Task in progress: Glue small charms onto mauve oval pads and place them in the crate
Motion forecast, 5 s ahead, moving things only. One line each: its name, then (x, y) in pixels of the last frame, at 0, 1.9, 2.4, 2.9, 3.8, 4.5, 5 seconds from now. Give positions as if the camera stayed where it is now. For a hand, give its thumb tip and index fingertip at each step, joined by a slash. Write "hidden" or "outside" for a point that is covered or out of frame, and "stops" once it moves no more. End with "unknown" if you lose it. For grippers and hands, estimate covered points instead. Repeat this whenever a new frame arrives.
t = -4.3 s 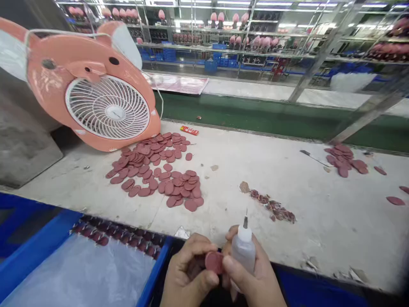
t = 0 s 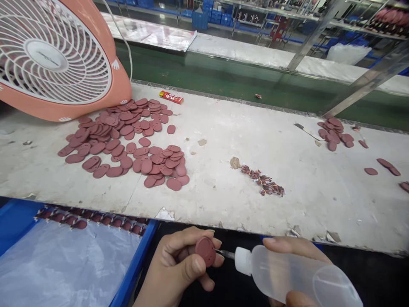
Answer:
mauve oval pad: (205, 252) hidden (197, 286) (199, 280) (197, 270) (195, 274) (193, 278)
small figurine charm: hidden (317, 131) (224, 283) (211, 282) (204, 278) (205, 296) outside

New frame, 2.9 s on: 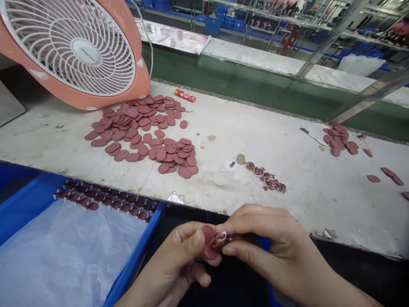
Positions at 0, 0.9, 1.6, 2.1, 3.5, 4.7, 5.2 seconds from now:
mauve oval pad: (209, 242) (206, 237) (206, 238) (205, 238) (205, 233) (179, 207) (152, 204)
small figurine charm: (220, 240) (214, 238) (215, 250) (216, 260) (208, 231) (169, 222) (140, 217)

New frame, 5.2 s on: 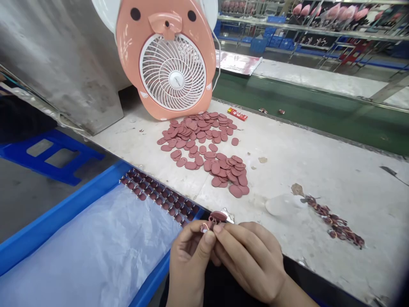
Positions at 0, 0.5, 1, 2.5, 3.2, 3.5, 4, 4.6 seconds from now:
mauve oval pad: (218, 217) (148, 204) stops
small figurine charm: (207, 226) (139, 209) (139, 204) (143, 199) stops
left hand: (212, 232)/(208, 230) (145, 206)/(142, 208) (144, 203)/(140, 202) (151, 197)/(147, 194) (143, 203)/(139, 199) (146, 202)/(143, 200) (146, 201)/(143, 198) (142, 197)/(138, 195)
right hand: (217, 237)/(216, 229) (264, 243)/(266, 246) (262, 235)/(264, 236) (263, 234)/(264, 234) (263, 234)/(263, 235) (272, 236)/(270, 236) (270, 236)/(269, 236) (288, 234)/(291, 232)

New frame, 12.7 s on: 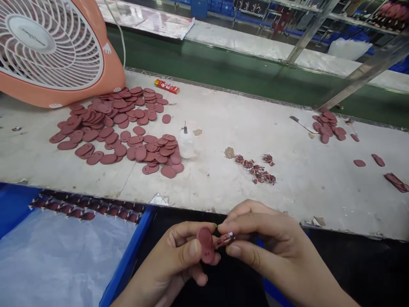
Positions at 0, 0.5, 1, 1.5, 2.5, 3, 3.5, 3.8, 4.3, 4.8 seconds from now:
mauve oval pad: (206, 245) (204, 243) (203, 239) (202, 237) (197, 265) (196, 257) (194, 250) (196, 232) (196, 228) (192, 226)
small figurine charm: (224, 240) (213, 237) (210, 238) (209, 237) (204, 285) (205, 278) (206, 272) (201, 238) (199, 233) (197, 230)
left hand: (209, 239)/(215, 231) (207, 237)/(215, 236) (203, 233)/(212, 233) (200, 228)/(208, 230) (206, 280)/(200, 248) unknown
right hand: (225, 248)/(217, 232) (216, 246)/(207, 235) (215, 247)/(202, 237) (214, 246)/(201, 239) unknown

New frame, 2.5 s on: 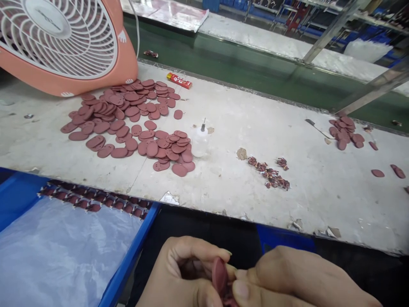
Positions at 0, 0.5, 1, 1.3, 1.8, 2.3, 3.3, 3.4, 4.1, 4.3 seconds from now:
mauve oval pad: (219, 275) (216, 266) (214, 258) (211, 236) (211, 232) (207, 230) (206, 232) (210, 218) (108, 214) (89, 222)
small figurine charm: (229, 299) (228, 290) (227, 283) (218, 243) (215, 238) (213, 235) (211, 227) (215, 221) (93, 224) (78, 227)

